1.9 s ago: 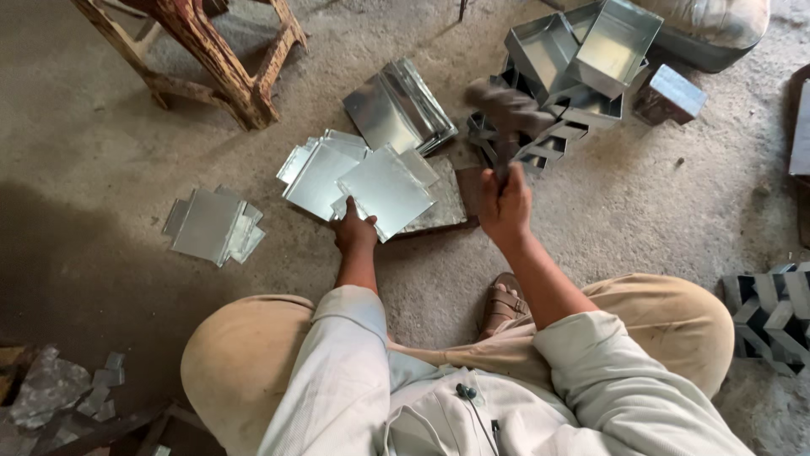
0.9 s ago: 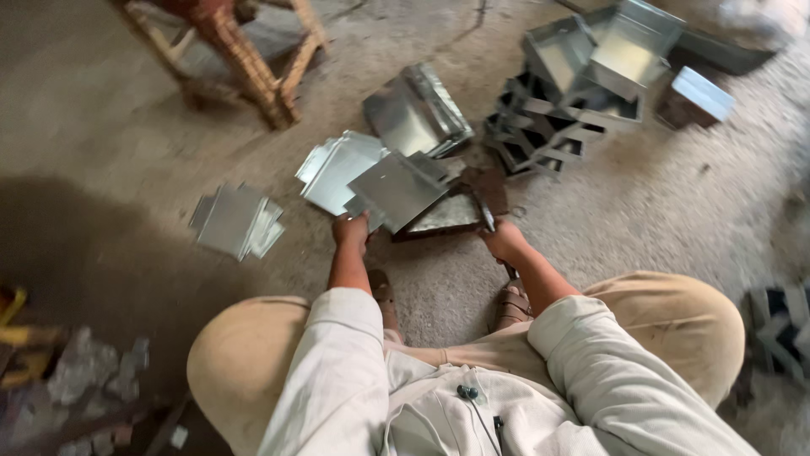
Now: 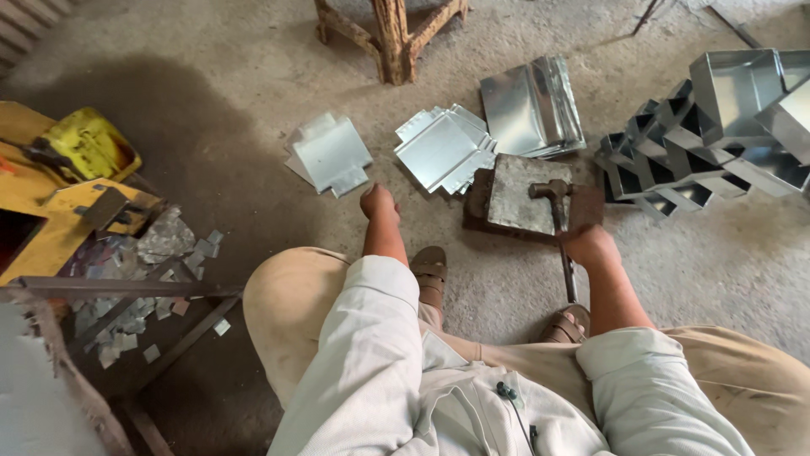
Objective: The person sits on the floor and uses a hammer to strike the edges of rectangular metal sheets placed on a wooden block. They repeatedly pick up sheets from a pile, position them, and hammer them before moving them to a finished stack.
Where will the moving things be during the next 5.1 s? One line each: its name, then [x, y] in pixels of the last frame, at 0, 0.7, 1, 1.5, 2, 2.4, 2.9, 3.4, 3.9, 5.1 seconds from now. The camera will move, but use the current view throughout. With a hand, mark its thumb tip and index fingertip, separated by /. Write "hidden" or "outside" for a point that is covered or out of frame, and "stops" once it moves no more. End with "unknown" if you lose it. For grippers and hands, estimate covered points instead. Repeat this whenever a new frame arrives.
hammer: [561, 225] [546, 241] [546, 241] [546, 241] [546, 241] [546, 241] [546, 241] [543, 225] [579, 206] [537, 198]
notched metal sheet: [438, 151] [432, 142] [429, 145] [434, 140] [473, 101] [590, 166] [540, 191] [481, 182] [478, 201] [498, 201]
left hand: [376, 181]/[378, 182] [426, 170]/[409, 179] [429, 171]/[417, 181] [429, 166]/[429, 171] [469, 130]/[469, 134] [559, 196]/[557, 202] [511, 177]/[476, 137] [442, 172]/[417, 167] [437, 192]/[419, 176] [464, 203]/[457, 167]
right hand: [558, 236]/[575, 239] [554, 232]/[560, 223] [547, 224]/[555, 217] [550, 225]/[555, 219] [574, 188]/[570, 185] [614, 192]/[610, 182] [583, 201]/[574, 194] [541, 236]/[566, 225] [581, 229]/[596, 216] [552, 228]/[565, 215]

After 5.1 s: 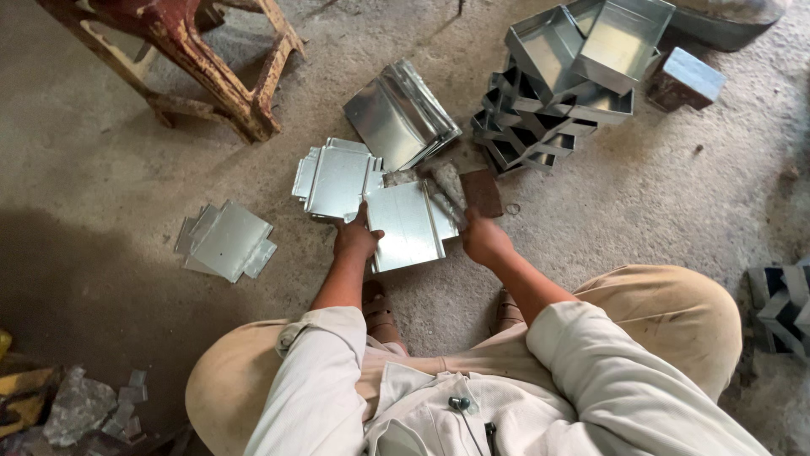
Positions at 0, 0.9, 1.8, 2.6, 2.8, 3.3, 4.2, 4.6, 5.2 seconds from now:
hammer: [445, 200] [482, 113] [440, 163] [445, 138] [502, 138] [495, 105] [445, 159] [448, 195] [453, 200]
right hand: [465, 226]/[471, 209] [476, 173]/[481, 167] [455, 207]/[458, 194] [459, 163]/[457, 175] [494, 173]/[475, 170] [497, 152]/[483, 157] [449, 180]/[455, 189] [453, 208]/[463, 216] [459, 210]/[465, 208]

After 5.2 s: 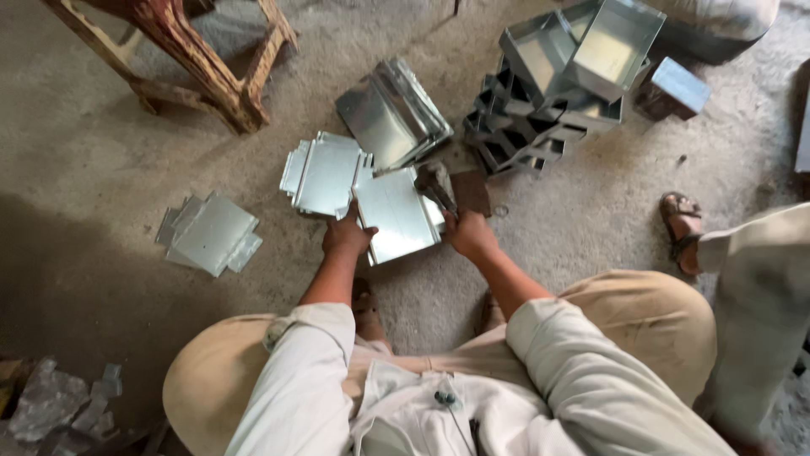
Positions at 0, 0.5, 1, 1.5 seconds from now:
hammer: [442, 196] [465, 182] [511, 173] [533, 147]
right hand: [449, 208]/[455, 206] [458, 206]/[463, 209] [486, 190]/[476, 183] [496, 180]/[487, 179]

